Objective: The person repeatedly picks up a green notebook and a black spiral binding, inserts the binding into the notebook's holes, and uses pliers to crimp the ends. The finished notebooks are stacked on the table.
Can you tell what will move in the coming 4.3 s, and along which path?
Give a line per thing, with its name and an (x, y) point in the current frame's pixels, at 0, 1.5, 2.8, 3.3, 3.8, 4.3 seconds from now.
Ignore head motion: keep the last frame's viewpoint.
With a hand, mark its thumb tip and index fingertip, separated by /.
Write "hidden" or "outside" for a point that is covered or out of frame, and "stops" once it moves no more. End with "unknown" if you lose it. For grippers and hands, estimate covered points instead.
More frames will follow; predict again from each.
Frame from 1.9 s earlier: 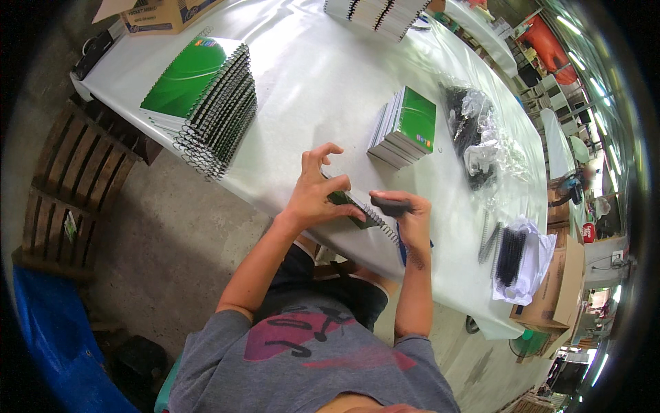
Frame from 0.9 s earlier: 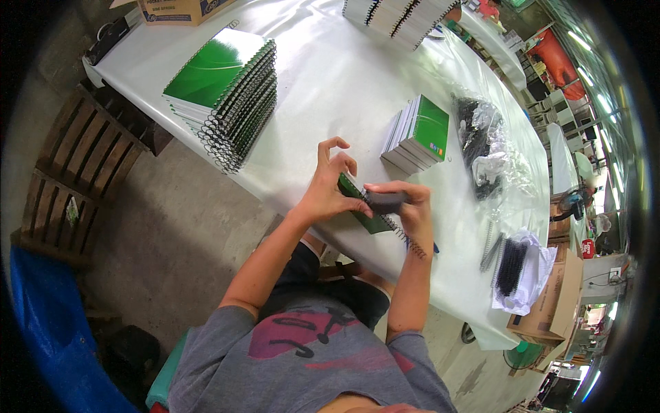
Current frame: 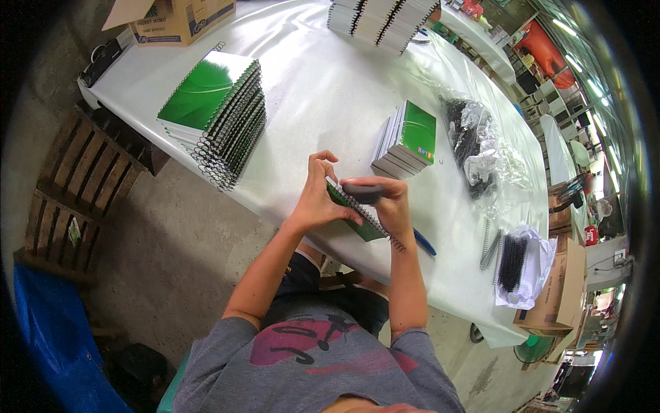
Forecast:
green notebook: (356, 213) (356, 182) (347, 187) (208, 61) (210, 91) (204, 87)
black spiral binding: (365, 214) (365, 183) (337, 160) (174, 48) (188, 78) (181, 78)
black rubber pad: (364, 192) (455, 219) stops
blue-handled pliers: (422, 241) (372, 235) (428, 248) stops
left hand: (359, 221)/(330, 174) (341, 198)/(345, 185) (301, 186)/(278, 167) (163, 84)/(148, 78) (155, 114)/(177, 96) (103, 171)/(109, 139)
right hand: (361, 193)/(350, 180) (359, 250)/(367, 224) (397, 224)/(420, 189) (252, 41)/(260, 16) (240, 62)/(247, 53) (324, 83)/(359, 51)

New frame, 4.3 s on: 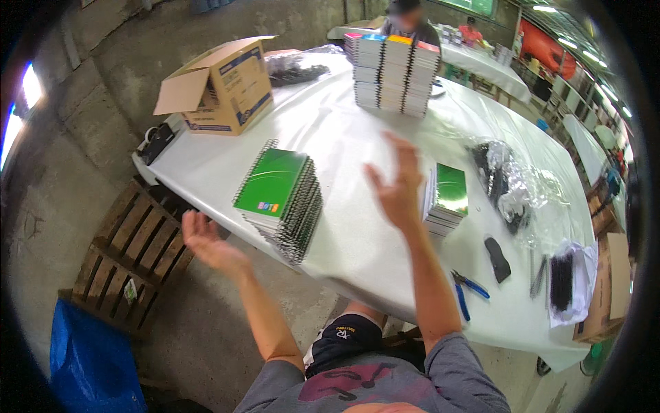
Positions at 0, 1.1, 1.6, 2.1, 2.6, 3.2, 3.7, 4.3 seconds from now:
green notebook: hidden (428, 251) (404, 275) (408, 273) (410, 269) (407, 265) (409, 281) (408, 278)
black spiral binding: hidden hidden hidden (513, 271) (458, 280) (452, 279) (444, 308) (449, 307)
black rubber pad: (498, 259) (498, 259) (498, 259) (498, 259) (498, 259) (498, 259) (500, 252) (453, 280)
left hand: (186, 242)/(187, 216) (407, 249)/(414, 242) (422, 281)/(407, 262) (429, 279)/(414, 268) (432, 279)/(420, 259) (430, 278)/(422, 259) (424, 295)/(413, 277) (427, 295)/(411, 278)
right hand: (368, 166)/(390, 134) (492, 261)/(496, 254) (530, 262)/(539, 248) (505, 263)/(504, 255) (446, 278)/(443, 271) (444, 279)/(440, 270) (501, 267)/(506, 249) (443, 282)/(442, 275)

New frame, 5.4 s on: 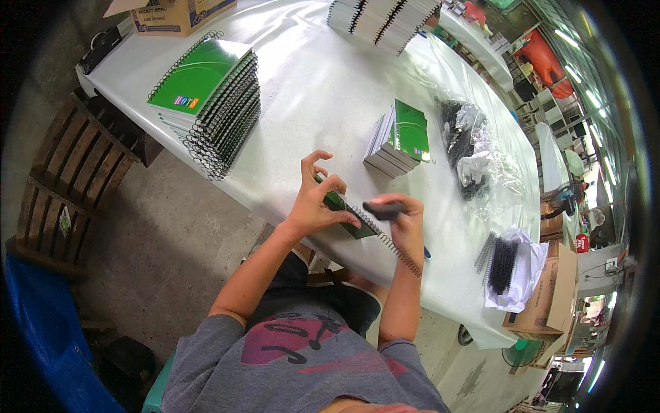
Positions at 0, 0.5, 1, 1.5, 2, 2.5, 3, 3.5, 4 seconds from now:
green notebook: (344, 213) (346, 212) (347, 213) (350, 214) (349, 215) (350, 207) (340, 186) (342, 173) (331, 183)
black spiral binding: (383, 237) (377, 231) (370, 226) (364, 220) (360, 215) (363, 195) (353, 181) (352, 175) (333, 168)
black rubber pad: (384, 210) (369, 193) (362, 197) (359, 191) (348, 183) (444, 224) (448, 231) stops
blue-handled pliers: (426, 253) (426, 253) (426, 253) (426, 253) (426, 253) (426, 253) (387, 239) (352, 230) (373, 229)
left hand: (356, 224)/(339, 193) (355, 222)/(340, 190) (354, 221)/(325, 173) (353, 221)/(326, 174) (354, 222)/(327, 174) (336, 191)/(331, 186) (330, 194)/(331, 177) (318, 197)/(325, 179) (302, 175)/(288, 157)
right hand: (379, 210)/(372, 201) (370, 198)/(365, 195) (361, 199)/(358, 187) (354, 195)/(349, 181) (353, 197)/(349, 183) (439, 241)/(458, 223) (372, 249)/(385, 221) (333, 246)/(343, 213) (361, 240)/(373, 213)

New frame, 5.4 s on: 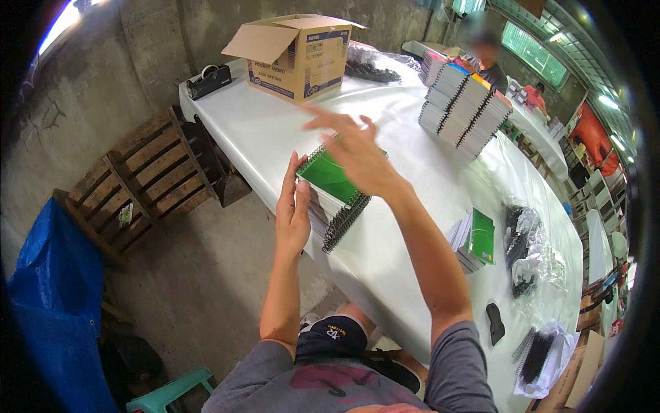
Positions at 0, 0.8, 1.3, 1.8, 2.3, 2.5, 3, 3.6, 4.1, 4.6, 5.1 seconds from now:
green notebook: (335, 173) (343, 161) stops
black spiral binding: (315, 156) (367, 175) stops
green notebook: (482, 236) (482, 236) (491, 253) (429, 287) (415, 284) (419, 287) (420, 288) (422, 287) (422, 291) (422, 301) (422, 304)
black spiral binding: hidden hidden hidden hidden (527, 340) (517, 344) (462, 318) (453, 314) (454, 313) (451, 328) (446, 342)
black rubber pad: (495, 323) (495, 323) (495, 323) (495, 323) (495, 323) (495, 323) (495, 323) (495, 323) (495, 323) (494, 315) (459, 329)
left hand: (304, 180)/(295, 154) (228, 236)/(214, 206) (443, 289)/(441, 262) (420, 283)/(429, 283) (429, 304)/(423, 282) (433, 306)/(426, 284) (437, 304)/(431, 288) (442, 307)/(435, 286) (432, 307)/(433, 282) (429, 317)/(423, 291) (429, 322)/(424, 294)
right hand: (332, 134)/(318, 110) (473, 209)/(488, 199) (495, 258)/(495, 263) (520, 332)/(526, 332) (522, 350)/(535, 342) (516, 337)/(521, 330) (455, 314)/(457, 305) (447, 309)/(447, 298) (452, 310)/(452, 301) (489, 331)/(498, 315) (456, 321)/(458, 316)

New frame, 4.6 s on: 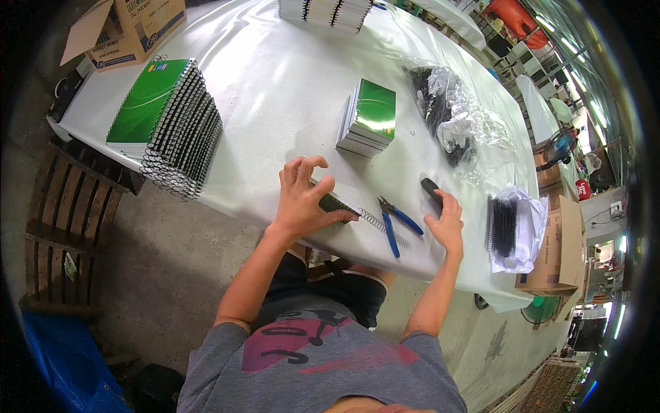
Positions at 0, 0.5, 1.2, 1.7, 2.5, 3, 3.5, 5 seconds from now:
green notebook: (332, 203) (332, 207) (335, 207) (328, 205) (332, 204) (333, 203) (333, 204) (328, 175)
black spiral binding: (379, 225) (380, 243) (378, 232) (368, 227) (360, 219) (345, 207) (338, 200) (336, 174)
black rubber pad: (433, 192) (387, 225) (374, 206) (358, 198) (349, 196) (355, 180) (335, 170) (424, 202)
blue-handled pliers: (394, 221) (394, 221) (394, 221) (394, 221) (394, 221) (394, 221) (394, 221) (347, 223)
left hand: (348, 218)/(324, 193) (350, 225)/(327, 196) (350, 225)/(331, 195) (347, 218)/(326, 190) (344, 212)/(310, 167) (342, 213)/(304, 165) (342, 214)/(305, 165) (315, 188)/(312, 175)
right hand: (435, 212)/(439, 190) (381, 215)/(382, 209) (372, 207)/(368, 200) (366, 200)/(361, 193) (355, 192)/(348, 181) (347, 182)/(340, 169) (338, 176)/(330, 165) (339, 233)/(345, 208)

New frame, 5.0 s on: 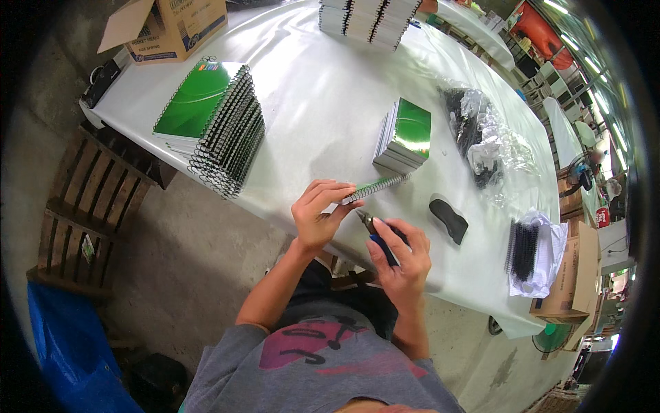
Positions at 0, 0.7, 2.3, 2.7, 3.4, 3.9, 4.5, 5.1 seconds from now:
green notebook: (367, 188) (359, 171) (199, 98) stops
black spiral binding: (375, 188) (374, 178) (174, 92) (178, 89) stops
green notebook: (412, 127) (412, 127) (412, 127) (412, 127) (412, 127) (427, 126) (370, 198) (354, 193)
blue-handled pliers: (382, 235) (363, 247) (431, 244) stops
left hand: (353, 200)/(351, 187) (345, 199)/(348, 191) (168, 128)/(161, 115) (179, 131)/(165, 113) (102, 209)/(94, 186) (358, 188)/(331, 139) (358, 192)/(376, 180) (378, 221)/(372, 188)
right hand: (373, 245)/(381, 221) (371, 241)/(357, 231) (226, 40)/(227, 52) (242, 42)/(232, 58) (404, 114)/(426, 97) (423, 141)/(444, 140) (505, 241)/(517, 238) (515, 247)/(518, 240)

